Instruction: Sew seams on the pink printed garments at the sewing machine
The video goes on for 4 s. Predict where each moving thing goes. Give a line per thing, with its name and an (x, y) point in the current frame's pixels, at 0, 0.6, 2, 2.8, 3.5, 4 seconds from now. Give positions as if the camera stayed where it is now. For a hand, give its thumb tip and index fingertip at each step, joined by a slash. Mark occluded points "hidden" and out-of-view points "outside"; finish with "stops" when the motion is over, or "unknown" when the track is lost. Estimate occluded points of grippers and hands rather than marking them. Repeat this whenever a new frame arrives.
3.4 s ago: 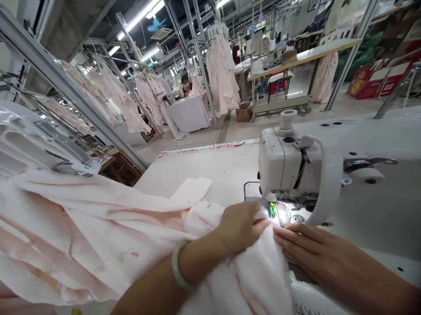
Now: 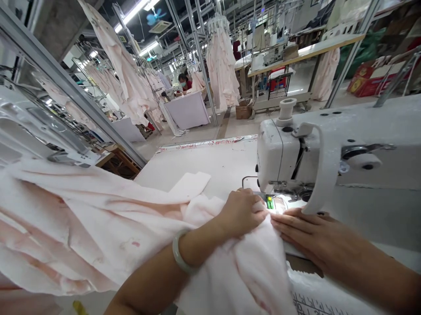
pink printed garment: (187, 229) (188, 222) (187, 230) (187, 229) (191, 224) (186, 220)
left hand: (264, 212)/(258, 215) (263, 207)/(255, 209) (280, 264)/(284, 246) (265, 270)/(269, 243) (267, 252)/(281, 244) (263, 231)/(275, 230)

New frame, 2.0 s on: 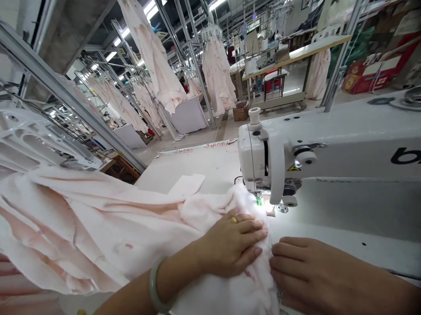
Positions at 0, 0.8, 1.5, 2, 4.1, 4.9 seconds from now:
pink printed garment: (181, 227) (182, 227) (185, 222) (180, 218) (186, 212) (181, 223)
left hand: (264, 254)/(271, 239) (251, 261)/(257, 236) (255, 245)/(267, 237) (252, 227)/(264, 225) (245, 215)/(258, 212) (242, 239)/(251, 212)
right hand: (276, 284)/(287, 299) (273, 293)/(259, 288) (271, 277)/(270, 288) (280, 254)/(263, 256) (276, 217)/(264, 211) unknown

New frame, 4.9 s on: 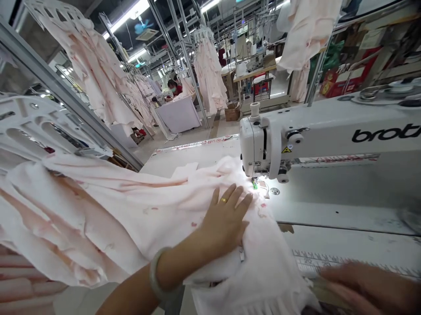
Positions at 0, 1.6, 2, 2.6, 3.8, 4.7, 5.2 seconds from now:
pink printed garment: (187, 210) (188, 214) (185, 214) (186, 211) (193, 200) (193, 199) (194, 188)
left hand: (244, 219)/(250, 196) (259, 306)/(273, 294) outside/(271, 299) (270, 296)/(271, 281) (265, 213)/(260, 199) (257, 211)/(262, 203) (249, 195)/(253, 190)

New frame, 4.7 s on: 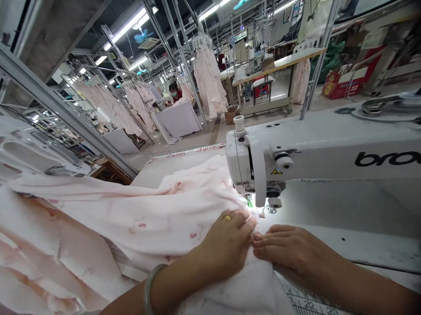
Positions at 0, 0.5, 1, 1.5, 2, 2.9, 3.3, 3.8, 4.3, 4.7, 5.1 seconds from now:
pink printed garment: (181, 217) (184, 203) (187, 203) (177, 197) (185, 199) (182, 200) (183, 194) (182, 193) (183, 192) (179, 190) (182, 195)
left hand: (250, 233)/(257, 223) (244, 211)/(248, 206) (261, 247)/(251, 229) (243, 206)/(229, 217) (248, 233)/(245, 224) (250, 230)/(252, 230) (245, 217)/(249, 217) (247, 218)/(254, 217) (242, 214)/(244, 218) (227, 210)/(231, 212) (243, 245)/(246, 224)
right hand: (264, 246)/(256, 262) (261, 224)/(258, 240) unknown

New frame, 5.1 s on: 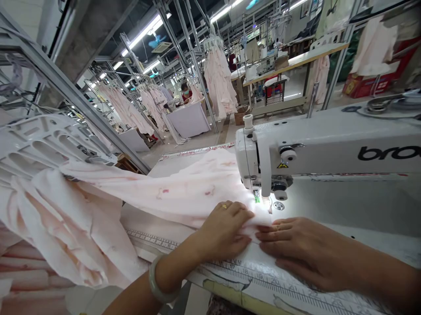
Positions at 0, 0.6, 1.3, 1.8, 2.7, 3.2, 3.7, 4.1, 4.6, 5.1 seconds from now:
left hand: (249, 237)/(253, 218) (257, 229)/(256, 226) (253, 217)/(259, 216) (255, 205)/(253, 215) (257, 214)/(259, 213) (261, 214)/(259, 216) (260, 217)/(262, 216) (269, 224)/(259, 215) (259, 218)/(252, 223) (257, 218)/(256, 220)
right hand: (275, 253)/(260, 259) (278, 236)/(276, 244) (270, 233)/(263, 233) (271, 206)/(261, 207) (272, 204)/(267, 212) (274, 205)/(266, 213) (280, 213)/(265, 218) (271, 211)/(271, 220) (271, 213)/(267, 219) (271, 214)/(248, 209)

